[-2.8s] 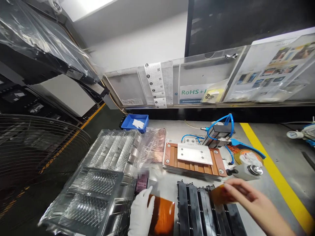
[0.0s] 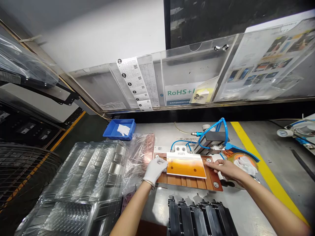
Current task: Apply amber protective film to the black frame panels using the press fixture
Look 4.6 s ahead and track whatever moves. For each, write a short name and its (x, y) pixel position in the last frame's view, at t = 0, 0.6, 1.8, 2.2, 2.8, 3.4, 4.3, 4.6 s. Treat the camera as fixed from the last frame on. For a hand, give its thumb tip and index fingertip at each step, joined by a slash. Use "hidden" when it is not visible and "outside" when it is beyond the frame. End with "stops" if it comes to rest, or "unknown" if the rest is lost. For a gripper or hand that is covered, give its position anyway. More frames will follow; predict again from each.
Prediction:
black frame panel: (174, 218) (174, 218) (186, 209) (187, 182) (186, 169) (186, 168) (188, 218) (194, 230)
right hand: (204, 161)/(215, 168) (229, 182)/(225, 175) unknown

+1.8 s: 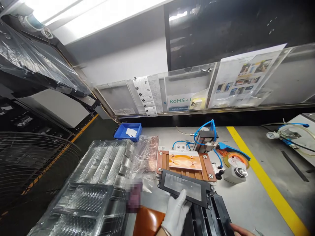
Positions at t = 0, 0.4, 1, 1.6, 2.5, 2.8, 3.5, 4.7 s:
black frame panel: (184, 188) (186, 171) (185, 159) (185, 159) (186, 195) (189, 199) (183, 200) (181, 206)
left hand: (183, 190)/(185, 186) (186, 179)/(183, 177) (190, 174)/(191, 166) (177, 167)/(171, 155) unknown

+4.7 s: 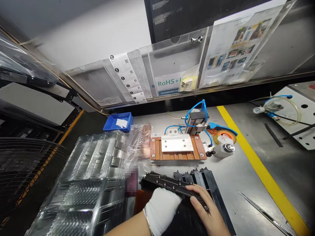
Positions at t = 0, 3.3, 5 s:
black frame panel: (175, 188) (163, 200) (171, 207)
white wiping cloth: (225, 139) (231, 148) (175, 184)
left hand: (181, 200)/(181, 193) (156, 196)/(167, 189) (158, 195)/(170, 191)
right hand: (192, 197)/(186, 189) (231, 153)/(227, 148) (189, 189)/(172, 184)

